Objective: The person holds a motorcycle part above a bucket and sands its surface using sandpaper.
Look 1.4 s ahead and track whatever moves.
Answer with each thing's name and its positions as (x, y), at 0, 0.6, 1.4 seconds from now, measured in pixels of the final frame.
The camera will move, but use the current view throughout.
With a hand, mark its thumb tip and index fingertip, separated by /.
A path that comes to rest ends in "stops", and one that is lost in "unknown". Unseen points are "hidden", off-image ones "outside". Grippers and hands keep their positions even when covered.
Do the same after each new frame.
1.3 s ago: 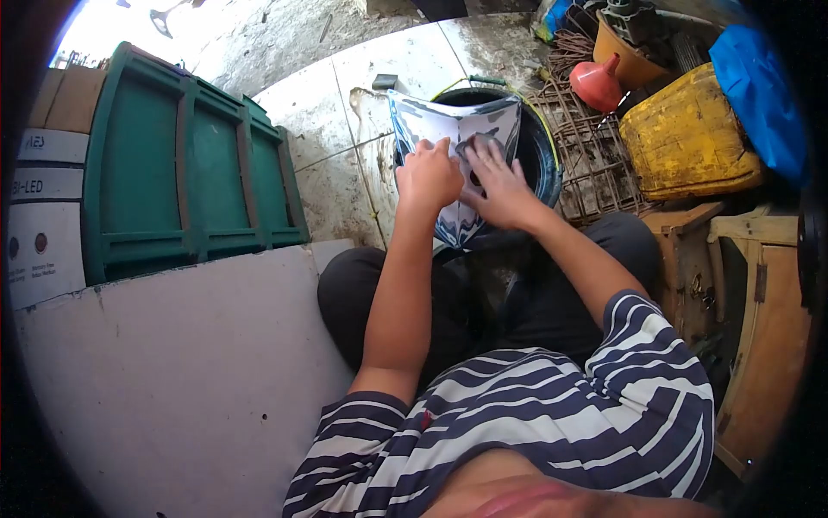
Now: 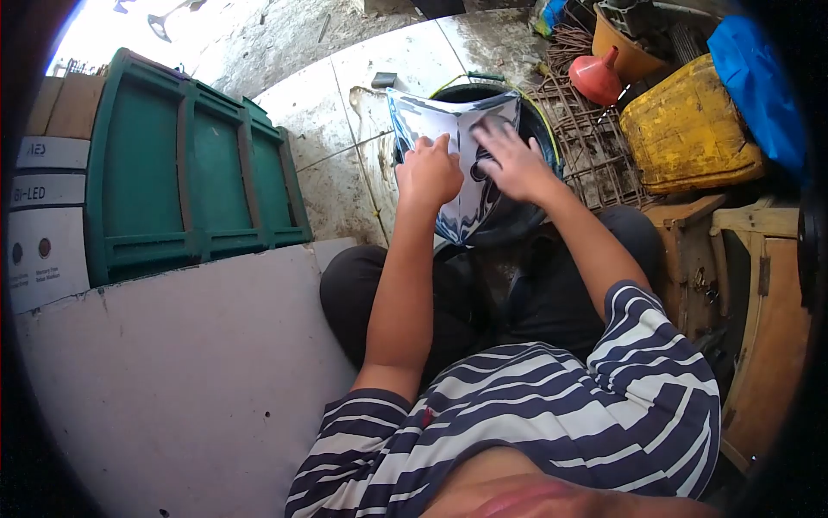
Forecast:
small gray piece of sandpaper: (493, 129) (496, 129) (478, 141)
right hand: (481, 166)/(476, 130) (481, 165)/(483, 131) (465, 189)/(460, 151)

